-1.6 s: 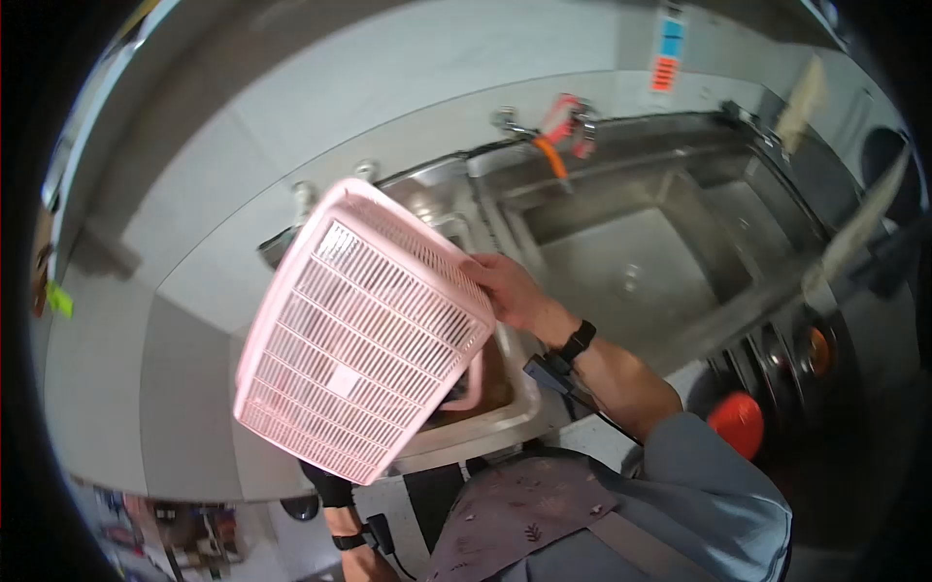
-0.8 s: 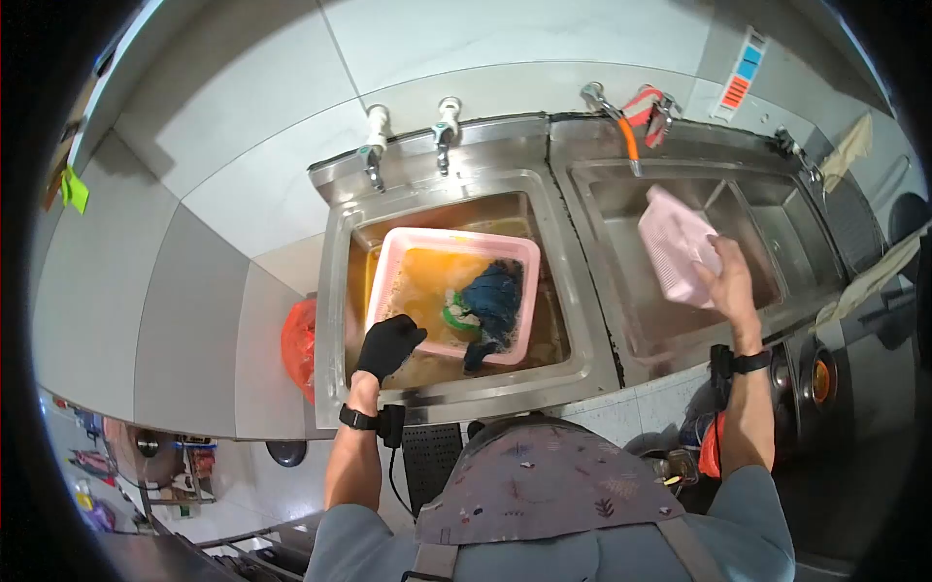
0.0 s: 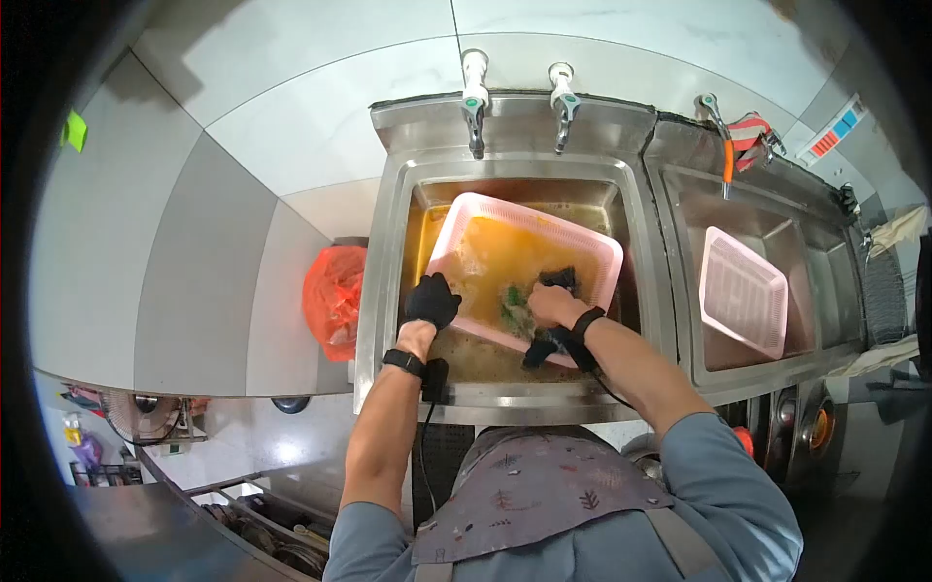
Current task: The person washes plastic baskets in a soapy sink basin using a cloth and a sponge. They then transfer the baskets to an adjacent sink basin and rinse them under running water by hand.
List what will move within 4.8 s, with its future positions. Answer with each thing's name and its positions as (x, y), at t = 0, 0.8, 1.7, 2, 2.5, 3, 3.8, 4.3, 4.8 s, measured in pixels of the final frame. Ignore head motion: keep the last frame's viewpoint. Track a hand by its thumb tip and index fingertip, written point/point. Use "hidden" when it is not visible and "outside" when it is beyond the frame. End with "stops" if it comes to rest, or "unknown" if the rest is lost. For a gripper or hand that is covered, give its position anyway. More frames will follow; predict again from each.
pink slotted plastic basket: (521, 276) (527, 285) (533, 297) (530, 297) (532, 296) (531, 293) (531, 293) (527, 287) (524, 280)
dark blue cloth: (553, 308) (562, 231) (503, 247) (549, 251) (474, 233) (524, 266) (499, 260) (544, 270) (549, 304)
left hand: (461, 298)/(443, 288) (447, 305)/(434, 293) (444, 314)/(435, 302) (442, 314)/(433, 303) (447, 316)/(437, 303) (443, 311)/(432, 298) (441, 311)/(430, 297) (440, 303)/(433, 296) (439, 295)/(429, 285)
right hand: (544, 320)/(539, 304) (573, 231)/(575, 206) (522, 240)/(523, 224) (576, 246)/(576, 228) (479, 259)/(468, 248) (541, 280)/(532, 276) (520, 252)/(503, 247) (565, 304)/(565, 290) (580, 338)/(570, 333)

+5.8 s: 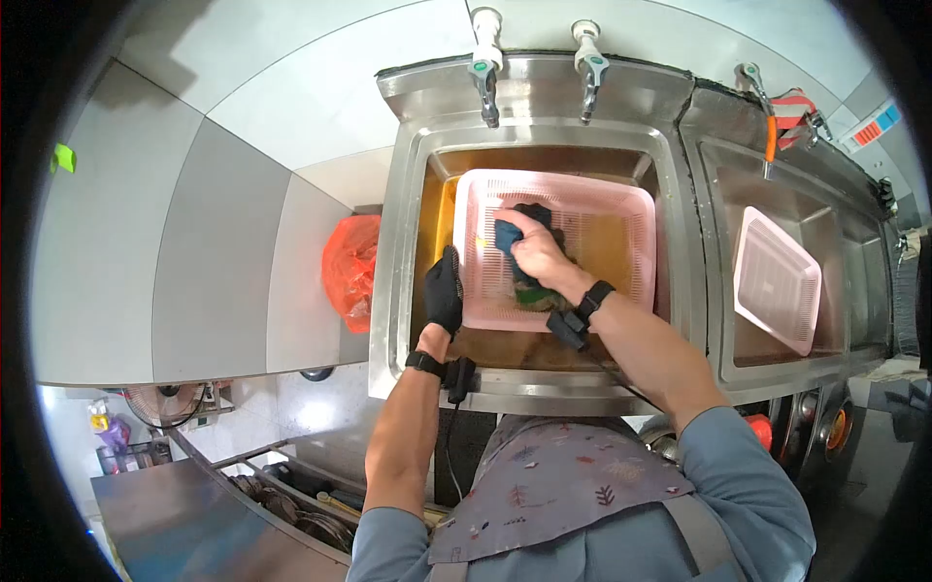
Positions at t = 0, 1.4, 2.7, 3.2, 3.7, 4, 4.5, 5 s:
pink slotted plastic basket: (553, 250) (554, 253) (512, 255) (494, 257) (514, 259) (499, 258) (496, 248) (491, 250)
dark blue cloth: (521, 236) (532, 287) (616, 278) (616, 291) (511, 264) (529, 260) (518, 241) (517, 241)
left hand: (454, 252)/(458, 263) (471, 254)/(464, 278) (419, 305)/(417, 297) (399, 310)/(399, 305) (439, 309)/(440, 294) (437, 309)/(438, 290) stops
right hand: (514, 243)/(493, 217) (539, 276)/(529, 254) (643, 250)/(634, 240) (612, 262)/(607, 255) (497, 237)/(496, 213) (518, 264)/(503, 256) (490, 248)/(481, 243) (478, 238)/(476, 234)

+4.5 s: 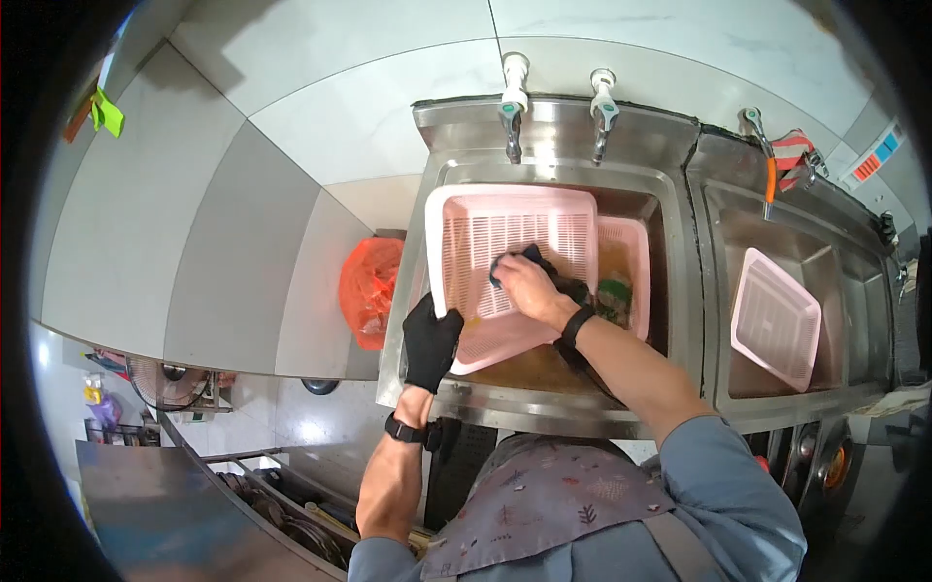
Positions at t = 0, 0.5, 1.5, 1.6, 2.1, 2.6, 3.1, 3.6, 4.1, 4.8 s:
pink slotted plastic basket: (510, 271) (506, 272) (499, 274) (498, 276) (500, 273) (509, 285) (518, 299) (508, 299) (529, 294) (504, 316)
dark blue cloth: (530, 268) (529, 268) (517, 280) (529, 288) (541, 284) (603, 314) (565, 307) (609, 346) (623, 360) (623, 360)
left hand: (453, 312)/(453, 295) (451, 317)/(451, 300) (451, 325)/(452, 308) (452, 326)/(453, 308) (448, 322)/(451, 305) (443, 327)/(444, 305) (466, 349)/(466, 330) (440, 345)/(439, 341) (427, 351)/(411, 351) (400, 349)/(403, 327)
right hand: (505, 273)/(497, 267) (494, 263)/(492, 260) (492, 270)/(487, 263) (521, 256)/(516, 250) (513, 320)/(506, 316) (619, 269)/(614, 262) (558, 268)/(559, 251) (626, 325)/(611, 317) (642, 279)/(639, 266) (652, 316)/(642, 294)

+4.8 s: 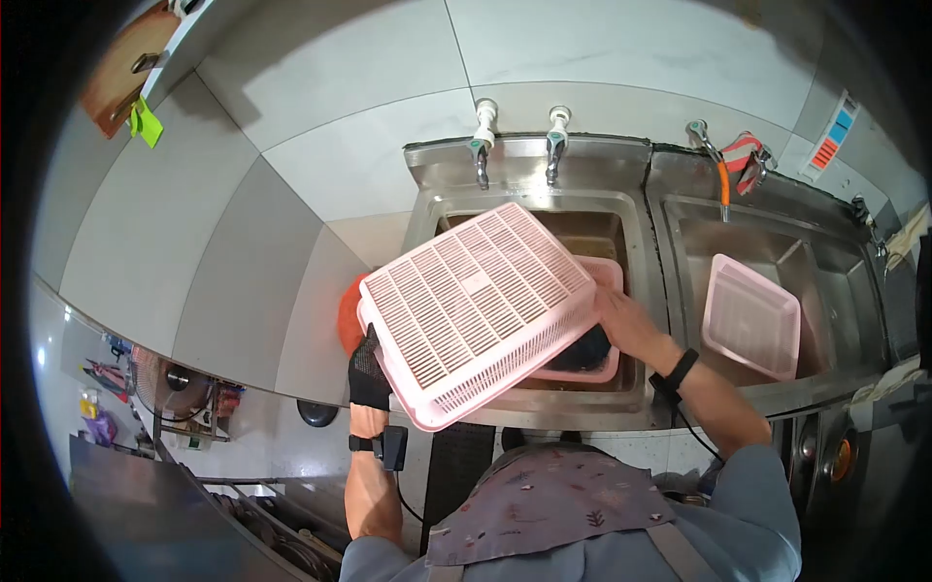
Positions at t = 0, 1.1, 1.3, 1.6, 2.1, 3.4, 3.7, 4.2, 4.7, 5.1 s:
pink slotted plastic basket: (475, 311) (476, 307) (493, 306) (472, 310) (470, 308) (464, 300) (475, 300) (464, 302) (449, 306) (492, 310)
dark blue cloth: (582, 349) (557, 281) (514, 278) (519, 262) (475, 292) (510, 245) (453, 217) (546, 261) (563, 278) (575, 287)
left hand: (388, 343)/(391, 327) (394, 304)/(405, 299) (413, 298)/(424, 295) (401, 296)/(412, 292) (394, 302)/(405, 298) (405, 294)/(410, 294) (424, 291)/(427, 298) (400, 293)/(403, 295) (346, 317)/(361, 316) (392, 321)/(406, 321)
right hand: (606, 307)/(593, 287) (551, 279)/(549, 262) (501, 322)/(495, 296) (531, 286)/(523, 267) (472, 329)/(467, 306) (515, 249)/(522, 239) (459, 258)/(459, 237) (558, 260)/(563, 254) (563, 261)/(561, 269) (589, 265)/(572, 275)

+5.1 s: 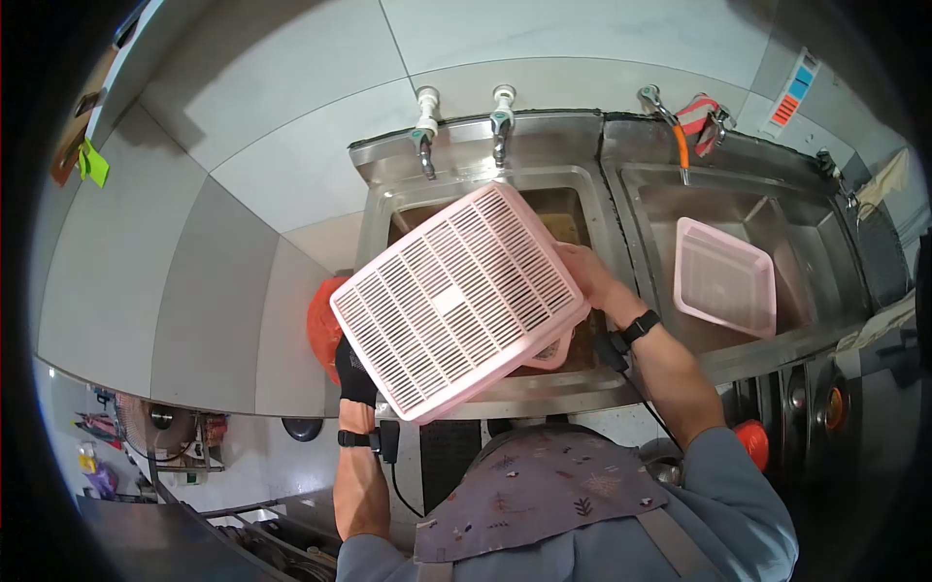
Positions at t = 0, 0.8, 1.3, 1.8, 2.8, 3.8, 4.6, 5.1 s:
pink slotted plastic basket: (457, 300) (599, 272) (613, 226) (790, 239) (729, 262) stops
pink slotted plastic basket: (549, 351) (549, 351) (549, 351) (549, 351) (518, 286) (478, 274) (454, 247) (481, 254)
dark blue cloth: (535, 268) (577, 294) (577, 294) (577, 294) (577, 294) (453, 299) (474, 257) (444, 268)
left hand: (356, 327)/(370, 325) (484, 303)/(489, 298) (505, 286)/(517, 280) (528, 293)/(538, 293) (444, 306)/(428, 291) (435, 315)/(421, 310) (427, 306)/(422, 299) (428, 286)/(424, 304)
right hand: (550, 243)/(533, 255) (689, 265)/(681, 276) (727, 243)/(709, 245) (850, 291)/(837, 280) (592, 290)/(590, 279) (463, 331)/(452, 327) (510, 284)/(500, 263) (451, 305)/(454, 271)

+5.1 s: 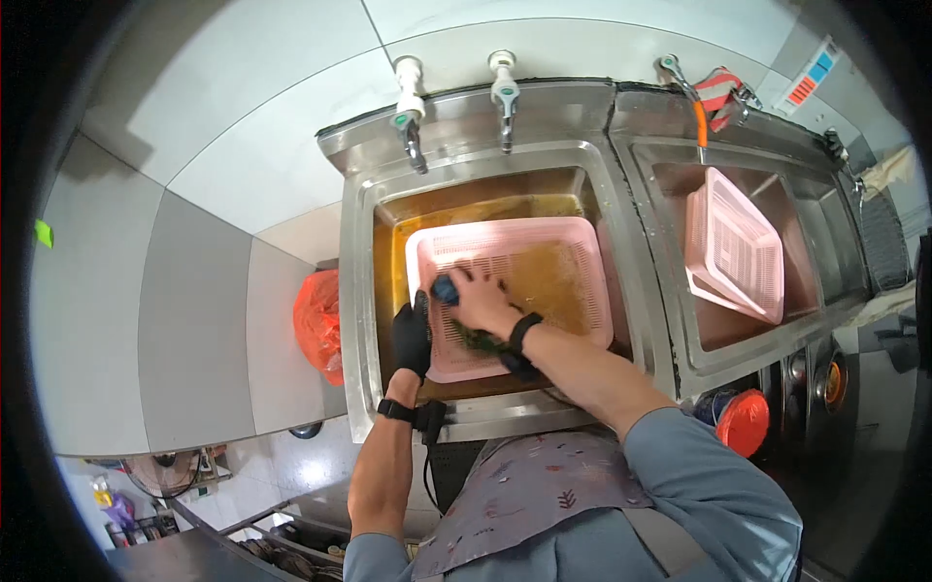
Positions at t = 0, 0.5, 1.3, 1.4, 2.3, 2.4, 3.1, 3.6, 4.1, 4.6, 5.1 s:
pink slotted plastic basket: (508, 297) (504, 298) (506, 295) (505, 294) (502, 295) (499, 298) (494, 289) (444, 302) (435, 305) (472, 303) (527, 315)
dark blue cloth: (449, 290) (471, 337) (545, 261) (543, 273) (427, 270) (428, 284) (535, 300) (564, 282) (564, 301) (577, 330) hidden
green sponge: (481, 339) (481, 339) (481, 339) (481, 339) (481, 339) (481, 339) (568, 333) (548, 310) (551, 321) hidden hidden
left hand: (425, 295)/(422, 312) (426, 310)/(424, 309) (426, 305)/(419, 307) (425, 305)/(422, 311) (416, 303)/(415, 309) (413, 306)/(420, 321) (413, 301)/(407, 306) (370, 336)/(369, 324) (360, 354)/(357, 360) (373, 364)/(362, 361) (387, 357)/(393, 345)
right hand: (452, 311)/(452, 272) (490, 351)/(467, 320) (545, 279)/(545, 263) (541, 292)/(542, 278) (433, 284)/(423, 257) (442, 300)/(430, 284) (565, 309)/(555, 306) (591, 274)/(578, 269) (581, 291)/(578, 271) (584, 252)/(575, 241) (642, 284)/(638, 256)

